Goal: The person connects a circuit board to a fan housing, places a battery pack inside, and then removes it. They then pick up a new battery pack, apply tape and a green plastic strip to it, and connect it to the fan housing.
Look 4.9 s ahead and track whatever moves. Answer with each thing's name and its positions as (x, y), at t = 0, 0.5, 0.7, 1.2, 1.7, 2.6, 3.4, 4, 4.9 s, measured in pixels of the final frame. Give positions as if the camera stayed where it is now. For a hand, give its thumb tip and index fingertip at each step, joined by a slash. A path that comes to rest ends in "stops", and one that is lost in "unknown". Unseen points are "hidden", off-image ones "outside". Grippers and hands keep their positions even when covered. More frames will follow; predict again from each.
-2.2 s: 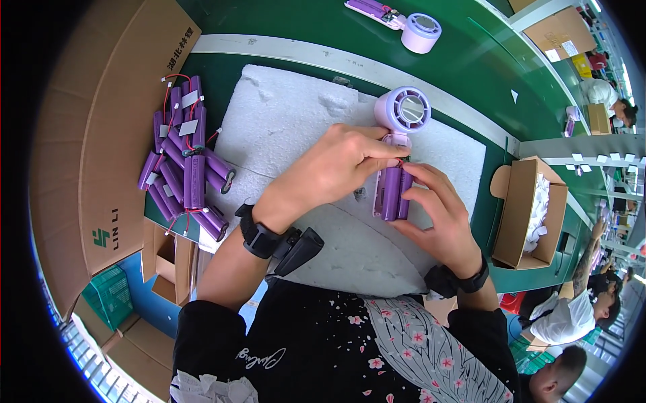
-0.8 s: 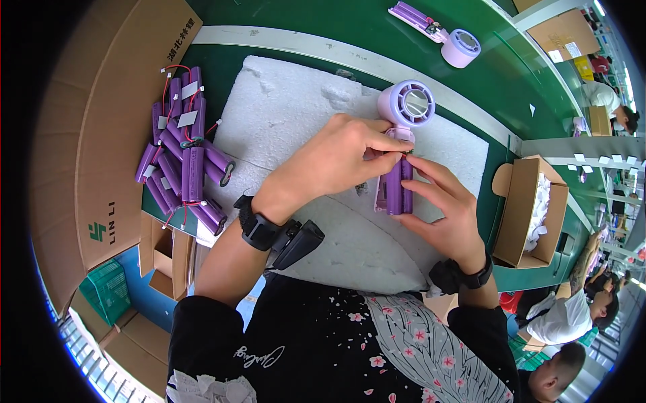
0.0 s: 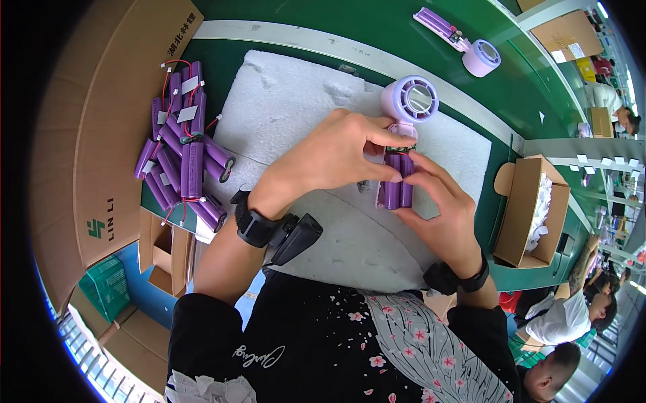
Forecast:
lavender handheld fan housing: (404, 132) (406, 130) (407, 129) (413, 132) (413, 132) (457, 14) stops
purple two-cell battery pack: (399, 181) (398, 178) (399, 178) (403, 179) (403, 177) (452, 26) stops
purple two-cell battery pack with tape and red lead: (191, 115) (191, 115) (191, 115) (191, 115) (191, 115) (191, 115) (441, 151) (442, 114) (443, 116)
white tape backing paper: (187, 114) (187, 114) (187, 114) (187, 114) (187, 114) (187, 114) (340, 101) (425, 110) (426, 128)
left hand: (392, 173)/(416, 139) (392, 174)/(414, 139) (392, 172)/(411, 137) (396, 174)/(413, 142) (395, 172)/(415, 141) (413, 134)/(419, 125) (425, 135)/(428, 106) (418, 100)/(429, 99) (410, 125)/(437, 112)
right hand: (399, 211)/(406, 181) (393, 206)/(411, 174) (392, 207)/(411, 160) (399, 209)/(408, 158) (395, 208)/(407, 160) (257, 85)/(265, 71) (467, 92)/(451, 106) (472, 124)/(449, 123) (483, 136)/(461, 140)

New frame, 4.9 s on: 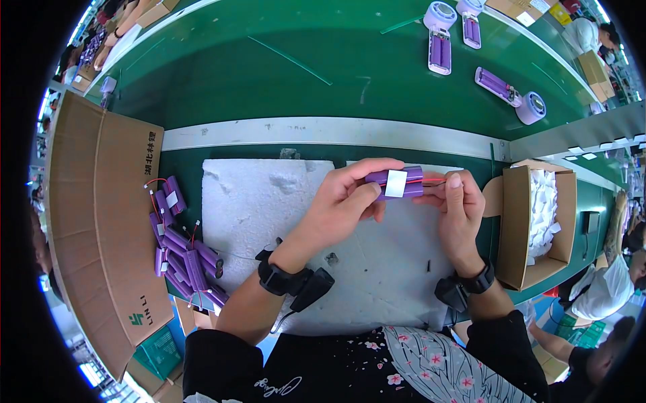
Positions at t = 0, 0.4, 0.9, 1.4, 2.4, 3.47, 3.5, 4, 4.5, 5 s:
purple two-cell battery pack with tape and red lead: (395, 183) (395, 187) (397, 181) (398, 188) (402, 197) (403, 185) stops
white tape backing paper: (396, 183) (395, 188) (398, 182) (400, 187) (406, 203) hidden hidden hidden (414, 195) (415, 195)
left hand: (374, 190)/(401, 167) (373, 196)/(401, 172) (376, 195)/(399, 163) (377, 198)/(400, 167) (391, 211)/(412, 179) (395, 196)/(404, 165) (396, 197)/(405, 166) stops
right hand: (457, 176)/(436, 185) (457, 181)/(437, 188) (460, 176)/(444, 173) (432, 190)/(430, 178) (437, 193)/(435, 187) (404, 207)/(403, 200) (404, 207)/(403, 200) (406, 207)/(405, 203) (411, 204)/(405, 203) (413, 204)/(406, 204)

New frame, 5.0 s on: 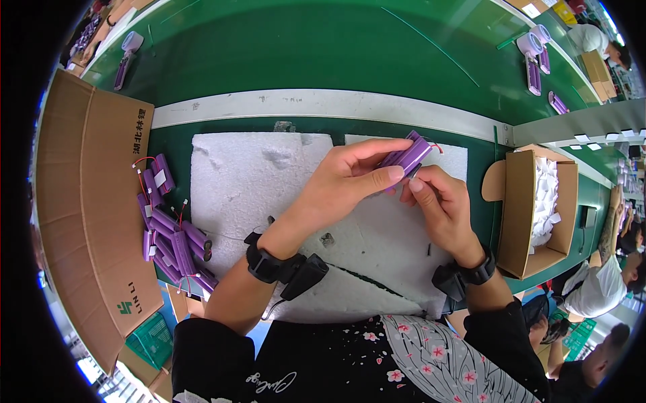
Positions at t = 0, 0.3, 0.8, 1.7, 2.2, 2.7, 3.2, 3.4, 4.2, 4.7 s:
purple two-cell battery pack with tape and red lead: (406, 158) (407, 160) (401, 168) (363, 139) (382, 152) (416, 182) (407, 173) (407, 174) stops
white tape backing paper: (414, 172) (414, 174) (410, 181) (471, 157) hidden hidden hidden hidden hidden hidden
right hand: (412, 182)/(404, 182) (412, 183)/(405, 184) (406, 192)/(407, 190) (471, 178)/(461, 184) (505, 205)/(507, 193) (443, 180)/(431, 155) (442, 172)/(428, 149) (443, 174)/(429, 149) (422, 185)/(423, 153) (419, 188)/(420, 158)

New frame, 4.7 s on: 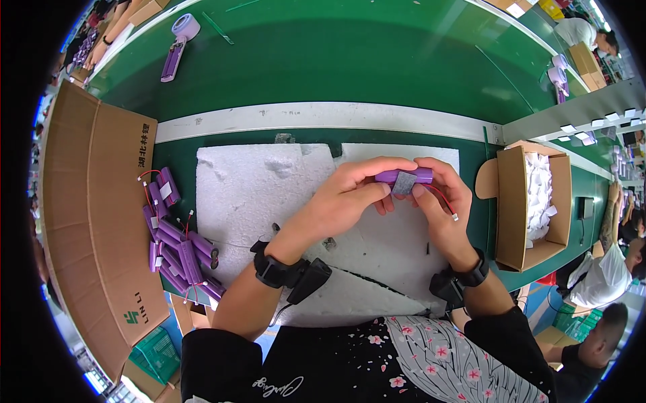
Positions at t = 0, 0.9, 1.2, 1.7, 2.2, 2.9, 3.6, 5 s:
purple two-cell battery pack with tape and red lead: (404, 181) (400, 191) (396, 199) (396, 197) (395, 203) (395, 210) (396, 207) (384, 197)
left hand: (385, 190)/(413, 171) (384, 204)/(407, 184) (379, 209)/(405, 191) (385, 209)/(409, 187) (379, 209)/(406, 191) (379, 215)/(408, 199) (379, 211)/(406, 197) (364, 204)/(394, 185)
right hand: (416, 190)/(415, 161) (411, 203)/(410, 170) (407, 211)/(403, 174) (408, 210)/(404, 171) (407, 212)/(400, 173) (410, 220)/(394, 182) (410, 216)/(396, 179) (395, 204)/(389, 170)

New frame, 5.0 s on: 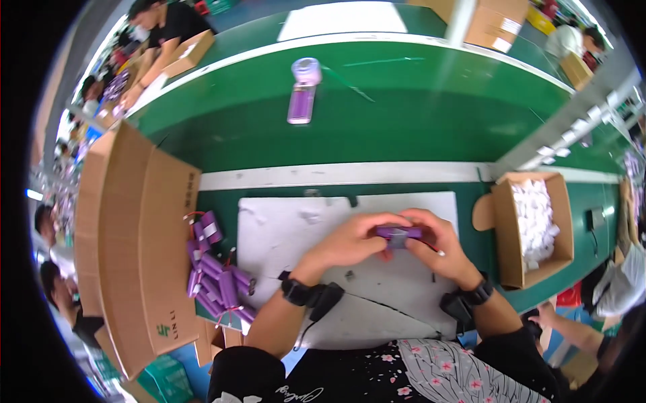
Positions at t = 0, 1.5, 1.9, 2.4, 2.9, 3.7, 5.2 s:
purple two-cell battery pack with tape and red lead: (398, 237) (372, 177) (381, 173) (373, 170) (364, 179) (369, 191) (374, 194)
green plastic strip: (348, 85) (348, 85) (411, 79) (431, 94) (367, 165) (349, 184) (358, 180)
left hand: (380, 244)/(405, 226) (373, 192)/(372, 169) (386, 193)/(383, 166) (387, 181)/(379, 164) (387, 181)/(374, 168) (379, 208)/(371, 163) (399, 210)/(382, 184)
right hand: (407, 243)/(400, 214) (414, 187)/(406, 161) (427, 92)/(434, 83) (441, 105)/(442, 90) (426, 216)/(422, 197) (421, 222)/(416, 217) (421, 225)/(410, 212)

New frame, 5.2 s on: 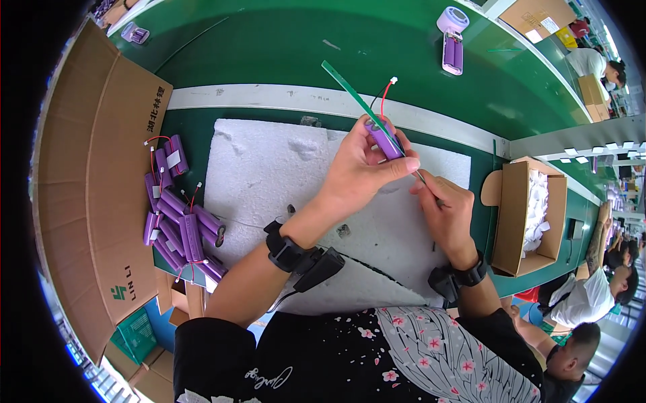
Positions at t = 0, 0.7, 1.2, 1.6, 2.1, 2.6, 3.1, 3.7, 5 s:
purple two-cell battery pack with tape and red lead: (385, 140) (391, 146) (384, 153) (382, 163) (382, 147) (372, 134) (370, 139) (371, 148) (374, 148)
green plastic strip: (376, 119) (371, 136) (355, 153) (342, 165) (349, 139) (376, 116) (417, 102) (415, 101) (447, 96)
left hand: (411, 165)/(395, 130) (413, 178)/(401, 138) (401, 188)/(399, 149) (392, 199)/(390, 161) (393, 180)/(406, 121) (394, 156)/(383, 103) (397, 161)/(382, 122) (394, 160)/(383, 129) (391, 163)/(388, 129)
right hand: (423, 185)/(415, 169) (420, 185)/(416, 170) (412, 191)/(407, 183) (408, 197)/(404, 185) (408, 194)/(404, 189) (417, 191)/(410, 187) (423, 186)/(418, 179) (425, 185)/(420, 178) (435, 177)/(432, 173)

